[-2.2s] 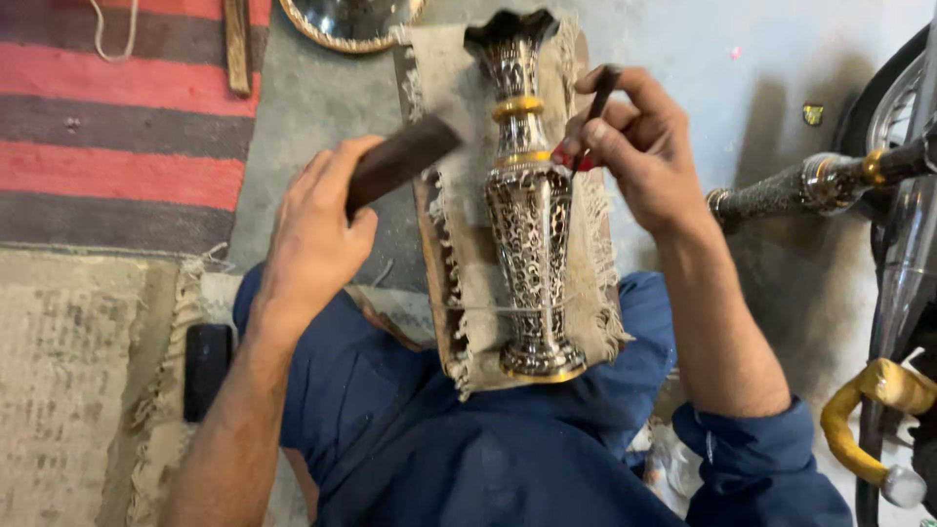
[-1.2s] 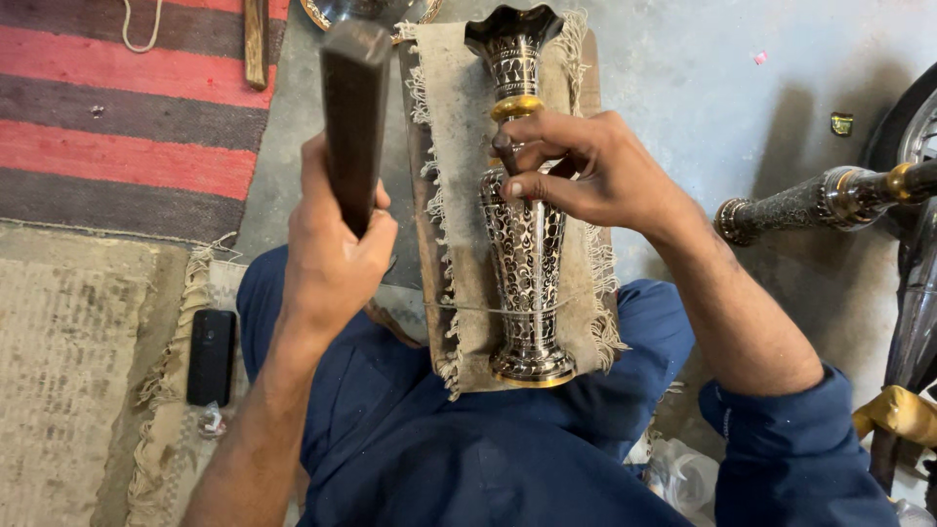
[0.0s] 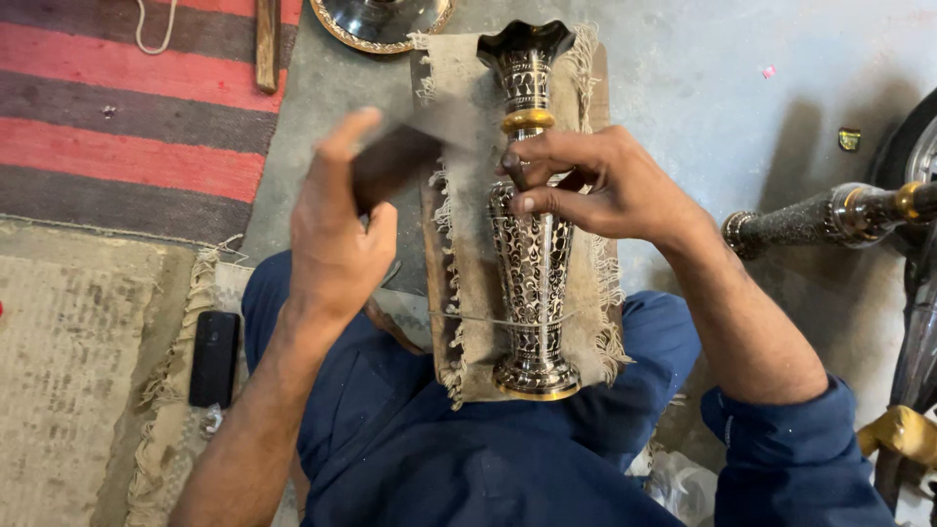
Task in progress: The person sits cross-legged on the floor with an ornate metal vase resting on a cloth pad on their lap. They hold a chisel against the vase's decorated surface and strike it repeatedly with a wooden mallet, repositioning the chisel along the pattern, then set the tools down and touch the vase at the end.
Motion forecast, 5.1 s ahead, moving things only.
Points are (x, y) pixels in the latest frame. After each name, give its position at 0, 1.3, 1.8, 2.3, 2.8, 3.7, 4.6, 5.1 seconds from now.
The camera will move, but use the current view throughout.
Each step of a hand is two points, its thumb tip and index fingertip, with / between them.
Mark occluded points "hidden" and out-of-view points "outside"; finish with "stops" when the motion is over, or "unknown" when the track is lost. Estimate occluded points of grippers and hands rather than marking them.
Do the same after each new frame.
dark wooden mallet: (388, 165) (417, 164) (379, 166) (385, 270) (390, 302) (374, 312) (392, 241) (477, 102)
small metal chisel: (517, 177) (523, 182) (509, 185) (623, 168) (644, 223) (673, 300) (581, 192) (584, 184)
left hand: (385, 196)/(386, 121) (393, 195)/(392, 106) (376, 197)/(373, 124) (385, 298)/(377, 252) (379, 323)/(392, 284) (573, 395)/(585, 388) (402, 277)/(397, 215) (424, 134)/(480, 38)
right hand: (522, 205)/(502, 153) (534, 205)/(510, 150) (519, 203)/(501, 150) (592, 186)/(608, 168) (528, 228)/(560, 194) (677, 278)/(688, 264) (568, 202)/(591, 163) (569, 189)/(595, 157)

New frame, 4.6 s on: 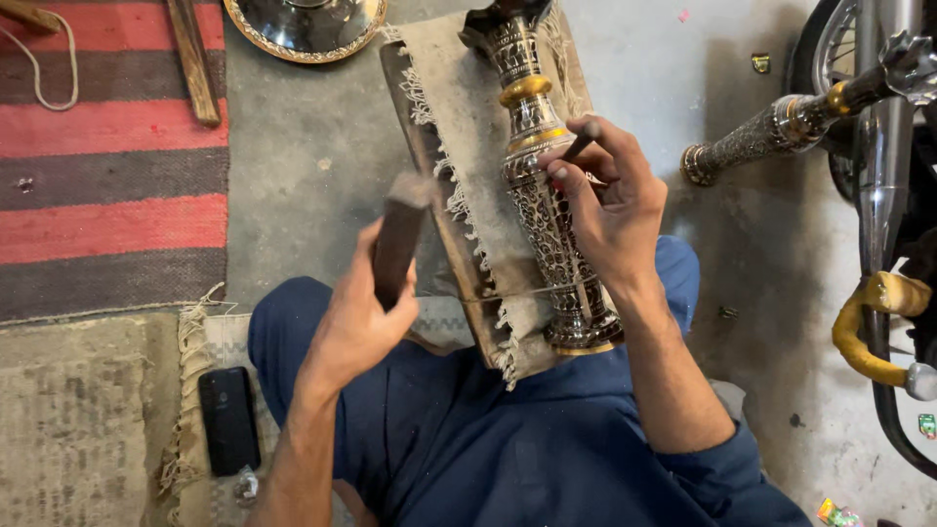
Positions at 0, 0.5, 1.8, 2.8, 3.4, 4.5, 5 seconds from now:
dark wooden mallet: (397, 246) (502, 73) (460, 96) (502, 59) (459, 134) (466, 119) (456, 94)
small metal chisel: (572, 152) (575, 144) (568, 148) (575, 136) (614, 124) (557, 142) (558, 139)
left hand: (414, 280)/(396, 218) (431, 122)/(490, 10) (413, 92)/(493, 15) (426, 103)/outside (424, 189)/(438, 110) (419, 172)/(442, 70) (391, 158)/(438, 77)
right hand: (561, 165)/(578, 123) (560, 152)/(581, 115) (559, 159)/(572, 119) (560, 155)/(577, 113) (604, 132)/(613, 96) (550, 163)/(555, 118) (548, 163)/(553, 114)

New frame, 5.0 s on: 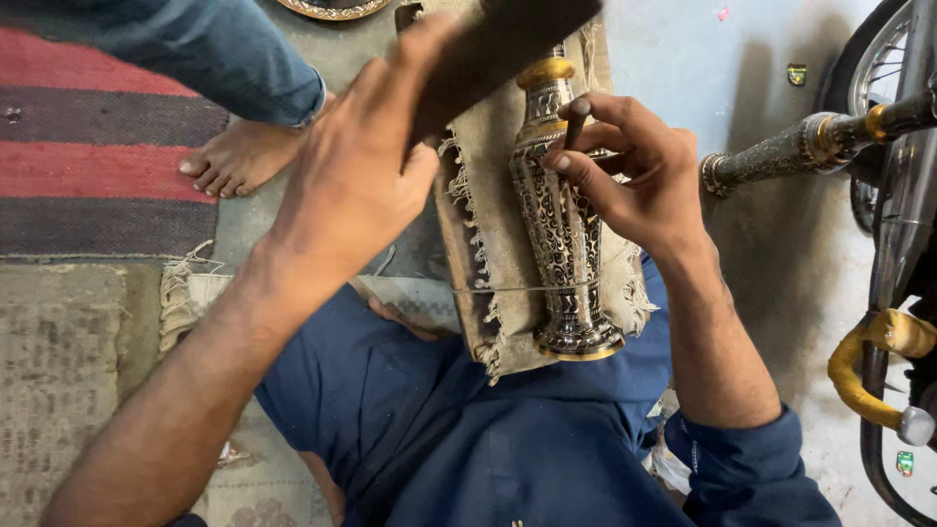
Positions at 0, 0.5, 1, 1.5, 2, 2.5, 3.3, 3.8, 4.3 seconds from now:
dark wooden mallet: (468, 70) (459, 94) (460, 68) (459, 60) (414, 123) (395, 218) (441, 112) (441, 135) (429, 114)
small metal chisel: (572, 132) (569, 136) (571, 135) (580, 130) (612, 104) (549, 143) stops
left hand: (394, 132)/(451, 49) (400, 113)/(446, 30) (410, 106)/(448, 13) (389, 97)/(443, 34) (367, 150)/(410, 80) (453, 256)/(441, 215) (401, 189)/(424, 97) (395, 162)/(416, 85) (403, 156)/(407, 68)
right hand: (559, 156)/(570, 104) (563, 160)/(570, 100) (566, 160)/(570, 106) (565, 152)/(578, 100) (599, 120)/(610, 73) (552, 169)/(547, 115) (553, 167)/(556, 108) (553, 170)/(552, 110) (551, 172)/(549, 115)

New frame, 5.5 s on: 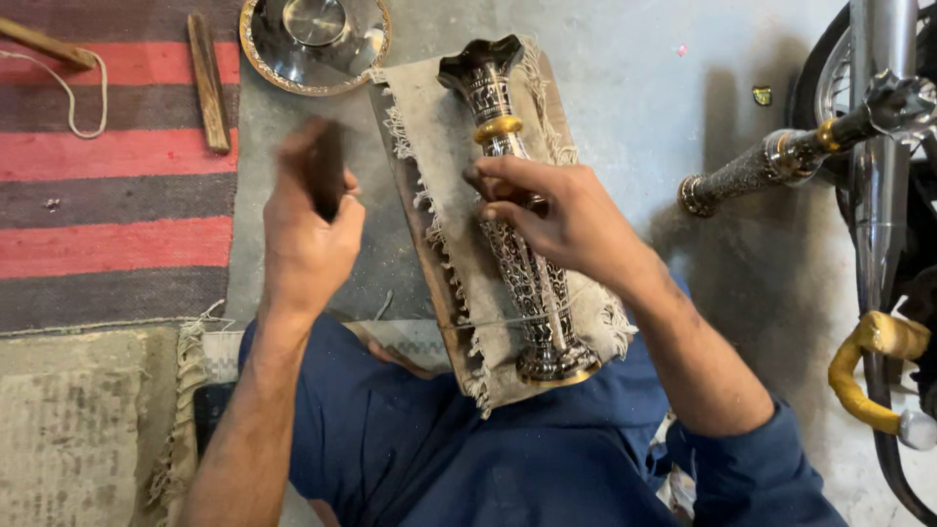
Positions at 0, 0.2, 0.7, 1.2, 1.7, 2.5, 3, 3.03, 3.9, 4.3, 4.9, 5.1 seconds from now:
dark wooden mallet: (326, 173) (382, 227) (417, 376) (429, 431) (429, 417) (429, 397) (334, 368) (351, 347) (435, 208) (438, 188) (403, 183) (410, 188)
small metal chisel: (482, 190) (507, 166) (633, 204) (610, 235) (592, 256) (502, 183) (504, 190) (504, 190) (508, 204) (511, 204) stops
left hand: (358, 193)/(346, 140) (354, 253)/(368, 195) (418, 407)/(398, 369) (427, 385)/(414, 366) (525, 365)/(555, 332) (446, 383)/(426, 382) (375, 396)/(355, 355) (380, 379)/(359, 339) (385, 229)/(430, 150) (397, 223)/(437, 152) (371, 209)/(416, 143) (398, 215)/(407, 133)
right hand: (492, 212)/(481, 165) (511, 183)/(503, 137) (629, 194)/(637, 169) (601, 211)/(611, 188) (588, 250)/(605, 228) (506, 206)/(492, 166) (509, 213)/(492, 171) (509, 213)/(492, 171) (510, 223)/(501, 206) (516, 227)/(499, 194) stops

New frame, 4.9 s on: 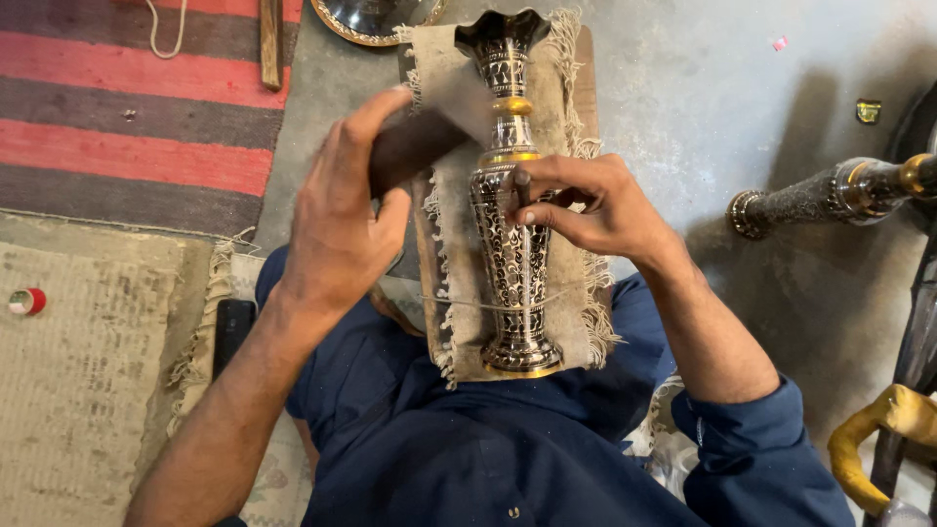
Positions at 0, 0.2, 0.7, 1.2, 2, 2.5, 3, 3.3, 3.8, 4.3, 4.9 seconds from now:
dark wooden mallet: (407, 149) (408, 156) (433, 148) (433, 171) (402, 180) (445, 272) (540, 376) (520, 365) (508, 350) (377, 293) (395, 216)
small metal chisel: (524, 193) (525, 194) (527, 193) (531, 198) (504, 198) (669, 165) (631, 274) (624, 280) (601, 234) (514, 173) (498, 172)
left hand: (376, 169)/(421, 111) (396, 180)/(406, 100) (394, 177)/(434, 108) (408, 178)/(435, 104) (369, 179)/(384, 133) (437, 295)/(432, 259) (518, 365)/(522, 358) (495, 384)/(507, 345) (499, 362)/(496, 329) (413, 331)/(389, 289) (383, 266)/(365, 180)
right hand: (525, 215)/(512, 173) (526, 217)/(513, 175) (531, 215)/(515, 174) (529, 216)/(514, 189) (511, 221)/(494, 175) (658, 169)/(677, 152) (626, 270)/(649, 265) (624, 284)/(650, 270) (600, 241)/(616, 219) (525, 199)/(507, 159) (511, 194)/(487, 149)

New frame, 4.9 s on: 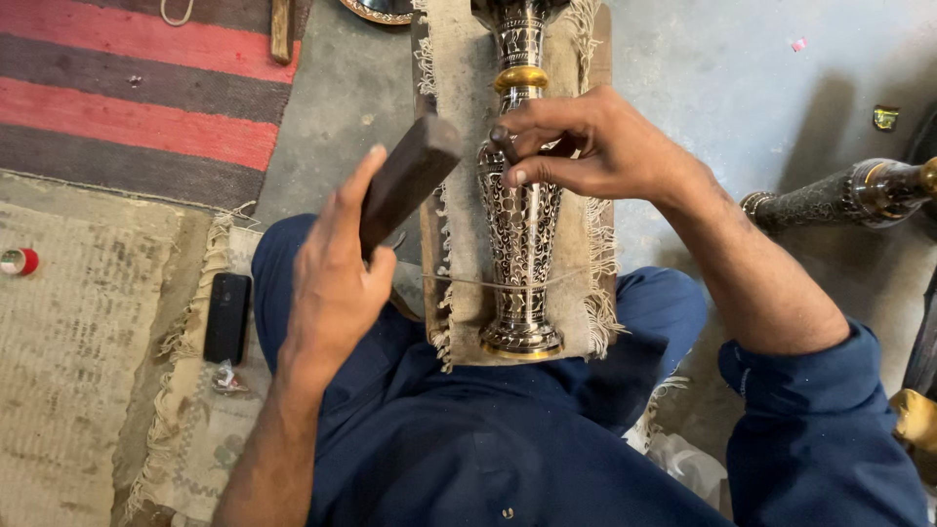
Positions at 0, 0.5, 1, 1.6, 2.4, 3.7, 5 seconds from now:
dark wooden mallet: (398, 190) (416, 157) (408, 148) (411, 149) (391, 148) (369, 197) (407, 129)
small metal chisel: (507, 152) (504, 155) (503, 154) (508, 162) (501, 162) (531, 158) (516, 159)
left hand: (383, 243)/(369, 149) (380, 192)/(388, 111) (376, 183)/(376, 102) (374, 184)/(384, 99) (373, 182)/(381, 106) (418, 229)/(399, 180) (366, 172)/(382, 80)
right hand: (518, 175)/(497, 128) (513, 184)/(500, 137) (514, 183)/(500, 134) (516, 181)/(495, 140) (517, 188)/(492, 147) (532, 187)/(525, 132) (517, 188)/(509, 133)

